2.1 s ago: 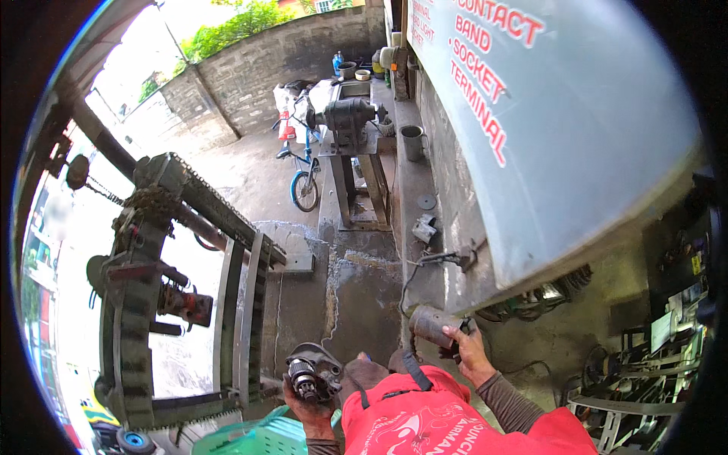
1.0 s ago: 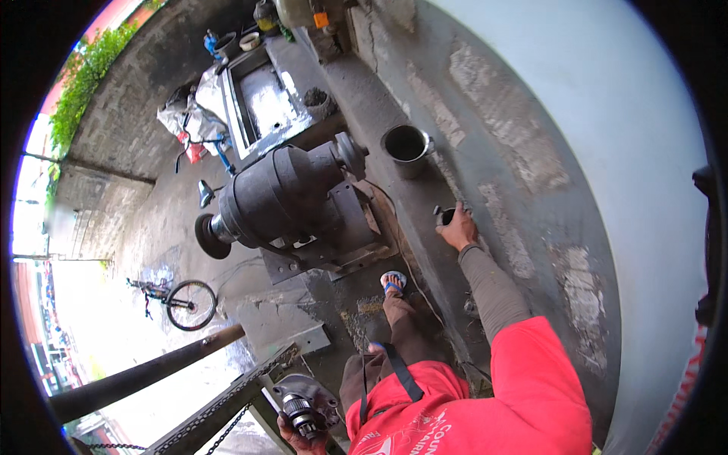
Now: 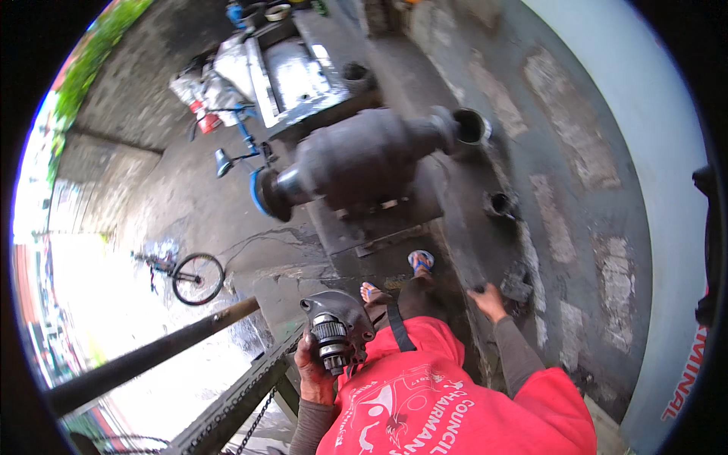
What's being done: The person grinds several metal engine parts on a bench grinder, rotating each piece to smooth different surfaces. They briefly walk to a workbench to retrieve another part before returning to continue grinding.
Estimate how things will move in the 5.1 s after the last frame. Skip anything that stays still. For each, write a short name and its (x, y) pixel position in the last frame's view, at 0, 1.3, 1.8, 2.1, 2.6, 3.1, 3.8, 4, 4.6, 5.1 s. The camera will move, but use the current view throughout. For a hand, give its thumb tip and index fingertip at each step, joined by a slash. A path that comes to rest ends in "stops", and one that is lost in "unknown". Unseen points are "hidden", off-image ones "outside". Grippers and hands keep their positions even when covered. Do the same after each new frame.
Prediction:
cast metal starter housing: (339, 320) (314, 308) (471, 261) (466, 251) (457, 266) (438, 282) (421, 287) (396, 285) (324, 281) (320, 254)
steel pinion drive gear: (331, 342) (332, 327) (503, 274) (513, 267) (506, 239) (506, 240) (512, 254) stops
left hand: (297, 335)/(323, 319) (319, 321)/(305, 297) (478, 255)/(463, 245) (482, 241)/(454, 232) (441, 253)/(443, 251) (404, 277)/(422, 263) (379, 290)/(403, 265) (361, 298)/(380, 271) (294, 270)/(320, 263) (296, 248)/(315, 239)
right hand: (466, 294)/(479, 286) (327, 355)/(337, 306) (486, 275)/(495, 268) (515, 268)/(513, 265) (500, 257)/(500, 249) (502, 258)/(501, 254) (462, 261)/(458, 245) (409, 251)/(400, 228) (388, 228)/(385, 203) (317, 279)/(328, 229)

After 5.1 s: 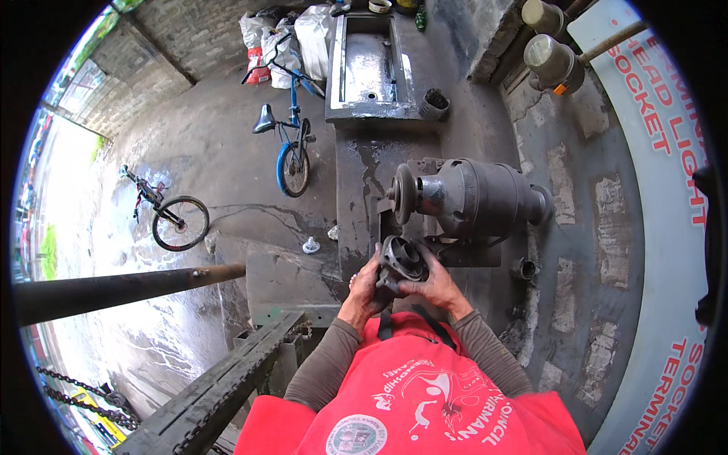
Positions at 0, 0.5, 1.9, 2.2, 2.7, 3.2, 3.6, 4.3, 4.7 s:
cast metal starter housing: (402, 263) (408, 245) (412, 258) (411, 254) (415, 251) (410, 257) (410, 247) (418, 268) (412, 243)
left hand: (376, 248)/(398, 247) (392, 224)/(406, 229) (398, 241)/(404, 233) (394, 240)/(400, 236) (397, 241)/(400, 237) (404, 266)/(399, 239) (410, 254)/(398, 232) (405, 273)/(403, 248) (405, 245)/(400, 230)
right hand: (400, 287)/(413, 242) (409, 242)/(411, 239) (416, 270)/(407, 249) (414, 267)/(410, 246) (418, 263)/(412, 243) (426, 280)/(415, 250) (414, 260)/(412, 251) (429, 301)/(422, 252) (419, 259)/(416, 245)

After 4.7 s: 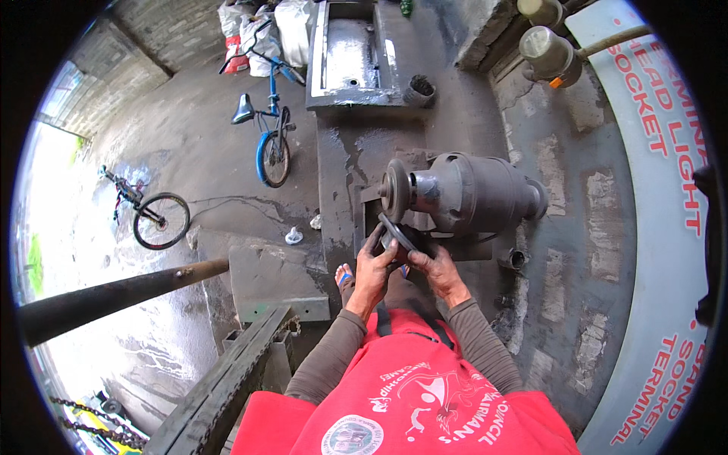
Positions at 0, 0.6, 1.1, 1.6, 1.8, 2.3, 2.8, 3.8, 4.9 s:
cast metal starter housing: (403, 239) (406, 246) (409, 248) (391, 263) (405, 261) (409, 251) (408, 245) (405, 240) (396, 241)
left hand: (397, 242)/(390, 225) (408, 254)/(390, 232) (380, 240)/(401, 235) (362, 242)/(380, 240) (375, 233)/(394, 234) (382, 226)/(399, 229) (379, 230)/(393, 231) (376, 223)/(393, 231) (374, 228)/(386, 228)
right hand: (411, 256)/(407, 241) (421, 267)/(414, 238) (401, 271)/(423, 240) (399, 295)/(417, 247) (407, 294)/(424, 234) (396, 281)/(423, 226) (396, 267)/(413, 223) (403, 247)/(408, 233) (416, 231)/(405, 235)

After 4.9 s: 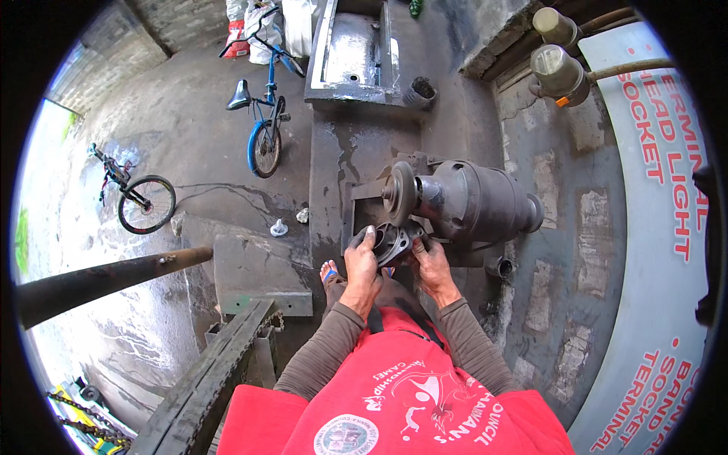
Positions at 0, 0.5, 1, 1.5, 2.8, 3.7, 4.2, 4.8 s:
cast metal starter housing: (392, 243) (404, 247) (384, 243) (385, 241) (392, 244) (400, 240) (383, 272) (375, 239)
left hand: (370, 228)/(382, 230) (372, 233)/(383, 227) (356, 228)/(374, 229) (356, 227)/(376, 230) (370, 223)/(392, 227) (370, 217)/(394, 218) (365, 246)/(383, 246) (353, 213)/(369, 217)
right hand: (414, 235)/(401, 238) (413, 258)/(418, 229) (391, 251)/(391, 239) (393, 240)/(389, 233) (406, 237)/(393, 243) (421, 223)/(402, 240) (420, 252)/(405, 253) (403, 226)/(398, 222)

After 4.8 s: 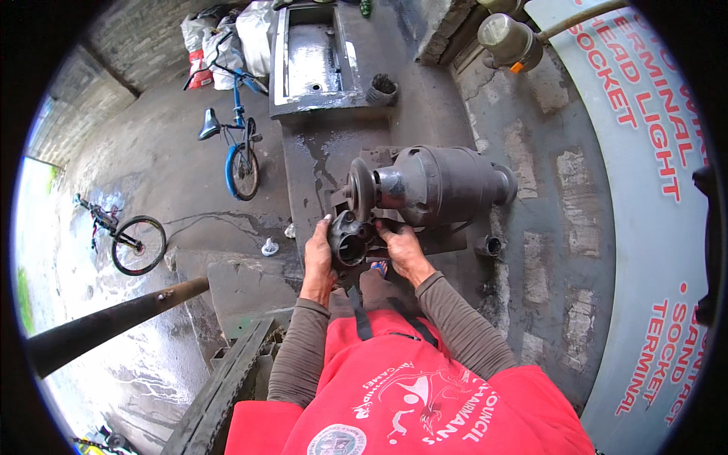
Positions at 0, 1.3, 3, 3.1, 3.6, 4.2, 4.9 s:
cast metal starter housing: (351, 240) (371, 257) (365, 247) (365, 248) (365, 251) (359, 240) (384, 250)
left hand: (325, 218)/(342, 219) (351, 222)/(362, 226) (342, 232)/(355, 237) (342, 232)/(355, 237) (340, 234)/(350, 234) (321, 223)/(332, 223) (344, 242)/(360, 245)
right hand: (376, 222)/(372, 219) (383, 263)/(383, 251) (371, 253)/(368, 241) (371, 254)/(368, 242) (373, 264)/(371, 246) (373, 243)/(368, 238) (394, 271)/(399, 238)

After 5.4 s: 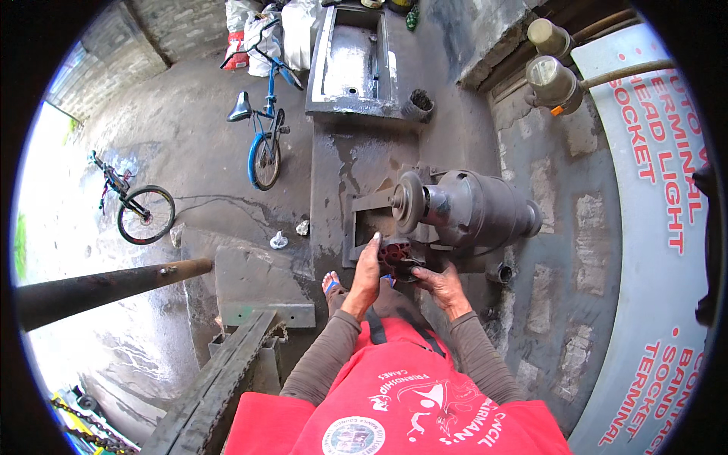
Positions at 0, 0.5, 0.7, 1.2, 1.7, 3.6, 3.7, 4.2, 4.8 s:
cast metal starter housing: (400, 257) (405, 256) (410, 256) (411, 261) (399, 254) (440, 315) (475, 322) (465, 333) (457, 381)
left hand: (375, 243)/(388, 241) (395, 245)/(388, 237) (404, 244)/(387, 234) (405, 258)/(396, 250) (401, 273)/(389, 251) (437, 314)/(434, 309) (411, 301)/(410, 293) (373, 313)/(365, 309) (376, 321)/(367, 316)
right hand: (413, 272)/(416, 253) (419, 266)/(415, 249) (425, 265)/(417, 254) (431, 271)/(412, 264) (415, 262)/(403, 256) (481, 348)/(484, 330) (474, 332)/(472, 330) (462, 337)/(462, 340) (461, 373)/(453, 383)

